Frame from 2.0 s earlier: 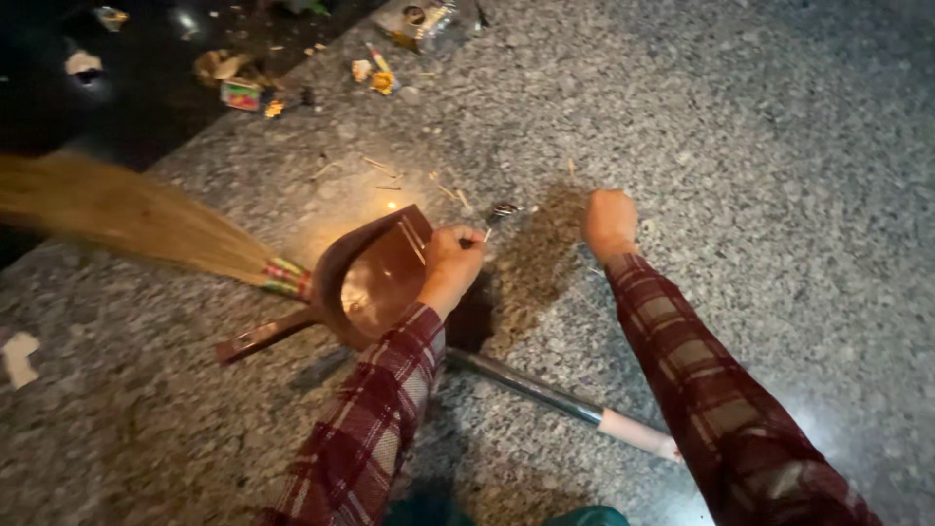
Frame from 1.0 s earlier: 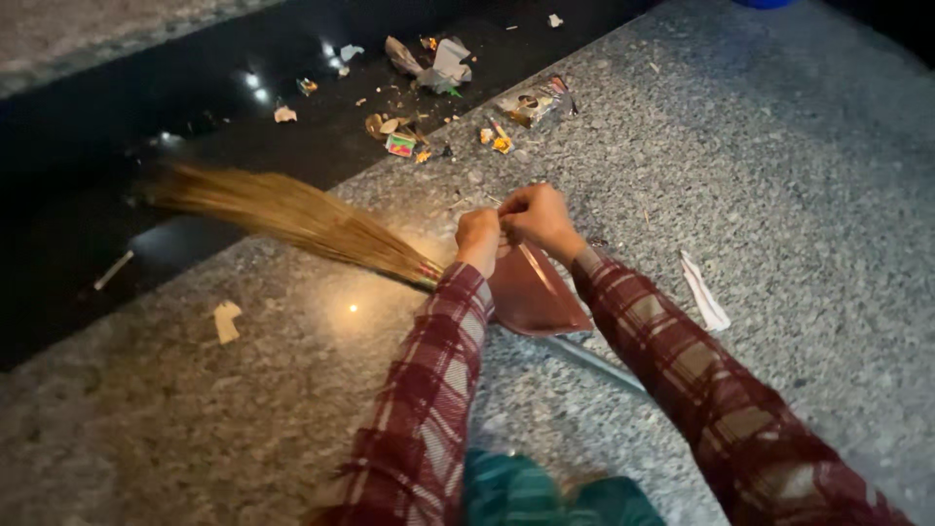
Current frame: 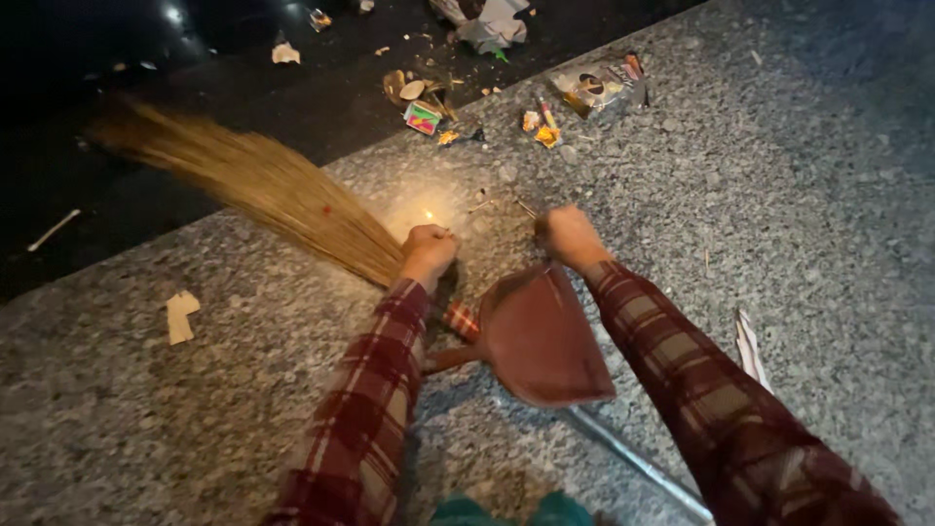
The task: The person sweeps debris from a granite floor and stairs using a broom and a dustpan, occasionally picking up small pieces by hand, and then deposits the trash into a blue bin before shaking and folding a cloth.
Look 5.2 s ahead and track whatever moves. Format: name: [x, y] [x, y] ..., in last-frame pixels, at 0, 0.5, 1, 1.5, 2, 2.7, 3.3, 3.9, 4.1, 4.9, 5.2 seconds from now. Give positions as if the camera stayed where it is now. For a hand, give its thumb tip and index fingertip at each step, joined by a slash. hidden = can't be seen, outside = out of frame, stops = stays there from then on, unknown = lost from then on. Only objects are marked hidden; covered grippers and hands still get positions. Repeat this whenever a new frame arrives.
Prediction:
bunch of matchsticks: [451, 237] [465, 211] [472, 220] [479, 219] [465, 226] [422, 248] [443, 241] [465, 233] [463, 231] stops
left hand: [453, 241]/[451, 245] [467, 217]/[461, 217] [456, 224]/[457, 220] [475, 221]/[476, 222] [465, 208]/[469, 219] [423, 242]/[425, 244] [392, 260]/[396, 254] [460, 214]/[471, 227] [458, 203]/[473, 222] [466, 239]/[459, 251] [440, 253]/[441, 247]
right hand: [539, 239]/[539, 235] [530, 217]/[532, 212] [525, 228]/[527, 218] [500, 213]/[497, 207] [476, 223]/[469, 216] [529, 251]/[532, 244] [542, 251]/[541, 249] [501, 224]/[501, 226] [472, 221]/[472, 219] [593, 272]/[593, 266] [593, 284]/[598, 275]

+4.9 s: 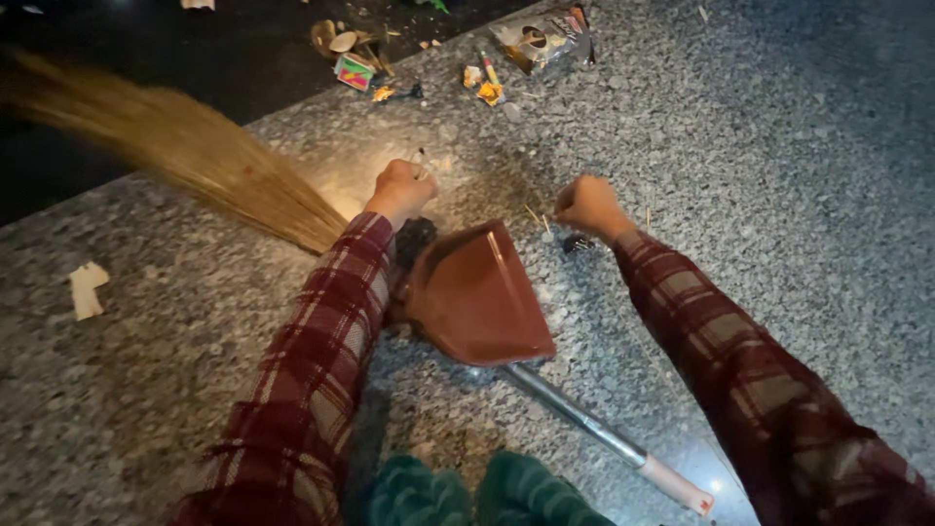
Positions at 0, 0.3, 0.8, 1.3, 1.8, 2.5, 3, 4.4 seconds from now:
brown plastic dustpan: [475, 297] [475, 297] [475, 297] [475, 297] [475, 297] [475, 297] [475, 297] [495, 216]
bunch of matchsticks: [422, 167] [422, 170] [421, 175] [420, 182] [273, 243] outside outside outside
left hand: [431, 183]/[424, 195] [405, 196]/[405, 191] [392, 206]/[391, 198] [433, 190]/[428, 185] [339, 162]/[353, 175] [11, 270]/[48, 277] [74, 348]/[95, 341] [436, 207]/[436, 205]
right hand: [560, 218]/[561, 211] [559, 230]/[565, 221] [572, 199]/[579, 201] [587, 212]/[592, 210] [341, 194]/[342, 190] [19, 300]/[13, 287] [85, 385]/[81, 384] [528, 187]/[521, 173]

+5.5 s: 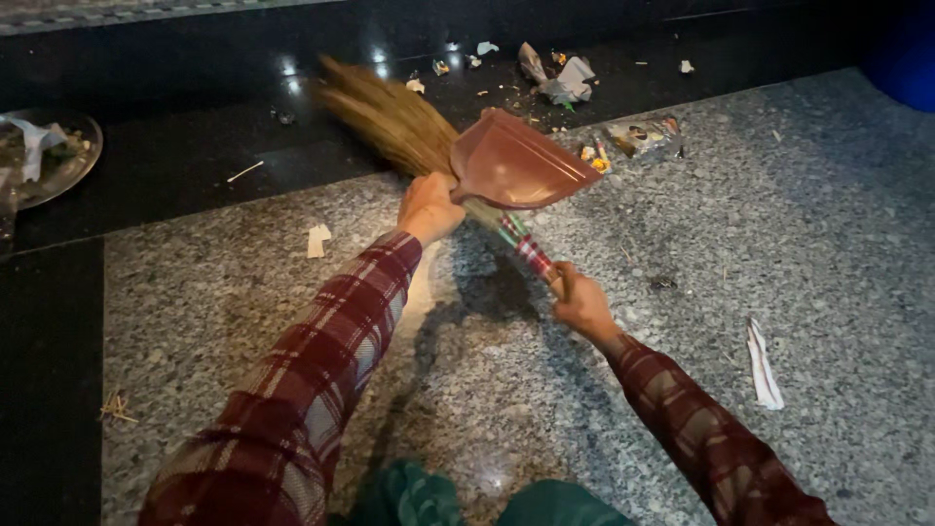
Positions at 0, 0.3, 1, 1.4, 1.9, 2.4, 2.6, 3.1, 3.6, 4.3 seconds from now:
grass broom with metal handle: [510, 228] [472, 223] [390, 251] [551, 212] [508, 286] [654, 254] [692, 216] [797, 311] [820, 440] [804, 316]
brown plastic dustpan: [514, 164] [460, 164] [334, 180] [386, 164] [484, 163] [553, 204] [582, 205] [705, 229] [723, 255] [739, 254]
silver snack wrapper: [644, 136] [644, 136] [644, 136] [644, 136] [644, 136] [642, 141] [702, 149] [702, 145] [663, 143] hidden
crumpled grey paper: [562, 79] [562, 79] [562, 79] [562, 79] [562, 79] [547, 78] [591, 48] stops
long white paper strip: [763, 365] [763, 365] [763, 365] [763, 365] [763, 365] [763, 365] [763, 365] [763, 365] [763, 365] [662, 251]
left hand: [462, 207]/[456, 191] [464, 204]/[448, 193] [397, 221]/[391, 210] [384, 209]/[374, 203] [405, 205]/[400, 199] [433, 235]/[429, 220] [439, 231]/[431, 224] [503, 226]/[492, 220] [534, 245]/[530, 236] [495, 230]/[486, 224]
right hand: [556, 290]/[555, 264] [543, 296]/[526, 254] [470, 302]/[457, 284] [584, 276]/[575, 240] [551, 353]/[537, 328] [651, 304]/[635, 271] [664, 281]/[655, 240] [714, 377]/[705, 321] [771, 522]/[798, 470] [683, 355]/[700, 309]

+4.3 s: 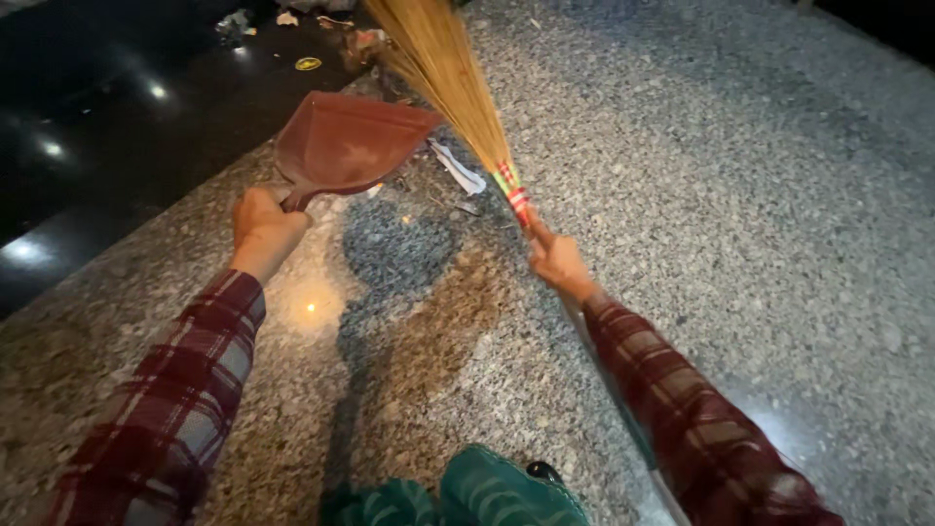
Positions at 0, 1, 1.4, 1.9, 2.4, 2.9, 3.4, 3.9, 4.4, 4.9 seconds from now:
grass broom with metal handle: [505, 178] [523, 161] [487, 131] [290, 201] [242, 208] [438, 113] [429, 116] [526, 53] [550, 83] [560, 69]
brown plastic dustpan: [348, 143] [345, 137] [331, 103] [243, 113] [200, 125] [237, 105] [292, 88] [370, 62] [394, 71] [377, 65]
long white paper strip: [459, 168] [458, 91] [457, 65] [443, 84] stops
left hand: [303, 215]/[292, 213] [309, 210]/[297, 198] [277, 168]/[269, 157] [202, 181]/[194, 175] [170, 202]/[166, 199] [208, 171]/[205, 170] [249, 150]/[247, 146] [324, 112]/[321, 105] [348, 116]/[347, 107] [335, 112]/[333, 106]
right hand: [535, 253]/[532, 206] [575, 220]/[552, 188] [540, 205]/[517, 170] [379, 250]/[343, 219] [316, 252]/[320, 246] [491, 179]/[473, 145] [490, 176]/[465, 146] [575, 126]/[565, 71] [559, 133]/[558, 106] [585, 124]/[586, 92]

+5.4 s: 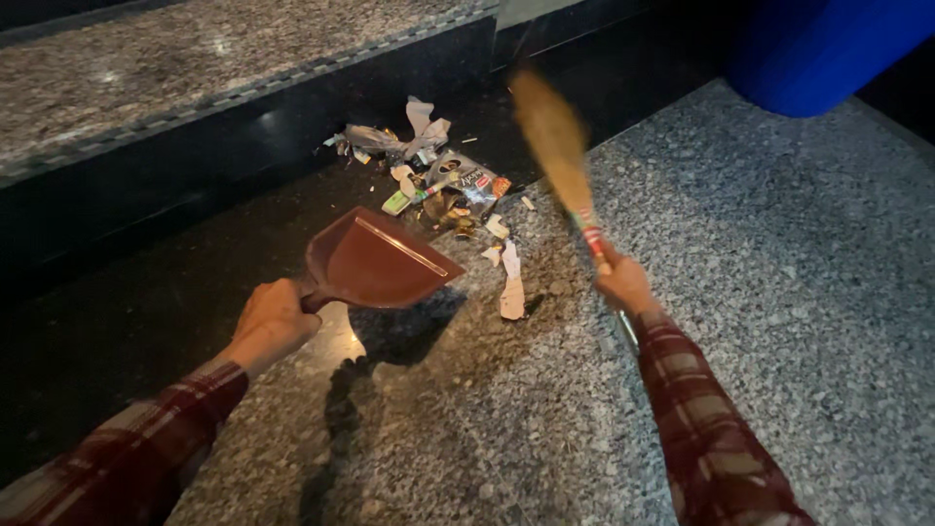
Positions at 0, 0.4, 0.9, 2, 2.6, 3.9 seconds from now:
grass broom with metal handle: [586, 222] [571, 270] [578, 278] [586, 272] stops
brown plastic dustpan: [374, 262] [398, 246] [453, 221] stops
blue swing-lid bin: [825, 50] [825, 50] [825, 50] [825, 50] [825, 50] [878, 40]
left hand: [311, 318]/[318, 296] [343, 295]/[345, 283] [421, 271]/[414, 256] [717, 182]/[718, 129] [772, 133]/[775, 78] [779, 141]/[785, 78]
right hand: [600, 271]/[599, 242] [596, 344]/[598, 299] [603, 323]/[592, 288] [753, 157]/[764, 125] [792, 88]/[824, 41] [861, 83]/[862, 58]

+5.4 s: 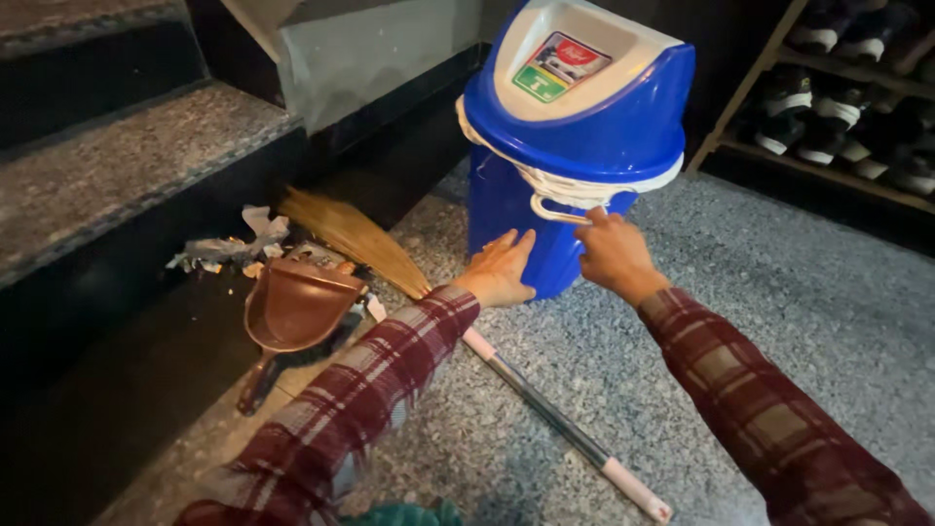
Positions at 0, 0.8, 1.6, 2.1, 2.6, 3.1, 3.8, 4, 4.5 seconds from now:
grass broom with metal handle: [424, 295] [424, 295] [436, 304] [434, 293] [425, 270] [413, 290] [404, 315] [404, 322] [446, 281]
brown plastic dustpan: [299, 304] [299, 304] [296, 313] [295, 307] [282, 309] [245, 342] [251, 333] [263, 329] [275, 330]
silver snack wrapper: [321, 259] [321, 259] [321, 259] [321, 259] [321, 259] [321, 259] [289, 296] [287, 305] [274, 292]
crumpled grey paper: [245, 240] [245, 240] [245, 240] [245, 240] [245, 240] [245, 240] [207, 271] [186, 288] [179, 298]
left hand: [533, 296]/[530, 228] [456, 366]/[445, 309] [284, 413]/[252, 389] [284, 394]/[273, 374] [267, 382]/[245, 373] [201, 402]/[190, 401] [228, 393]/[216, 388] [247, 382]/[238, 373] [260, 378]/[246, 368]
right hand: [587, 254]/[583, 240] [504, 337]/[494, 314] [502, 378]/[510, 359] [496, 364]/[503, 350] [486, 345]/[492, 328] [488, 345]/[482, 318] [488, 365]/[474, 337] [499, 374]/[482, 345] [528, 355]/[523, 321]

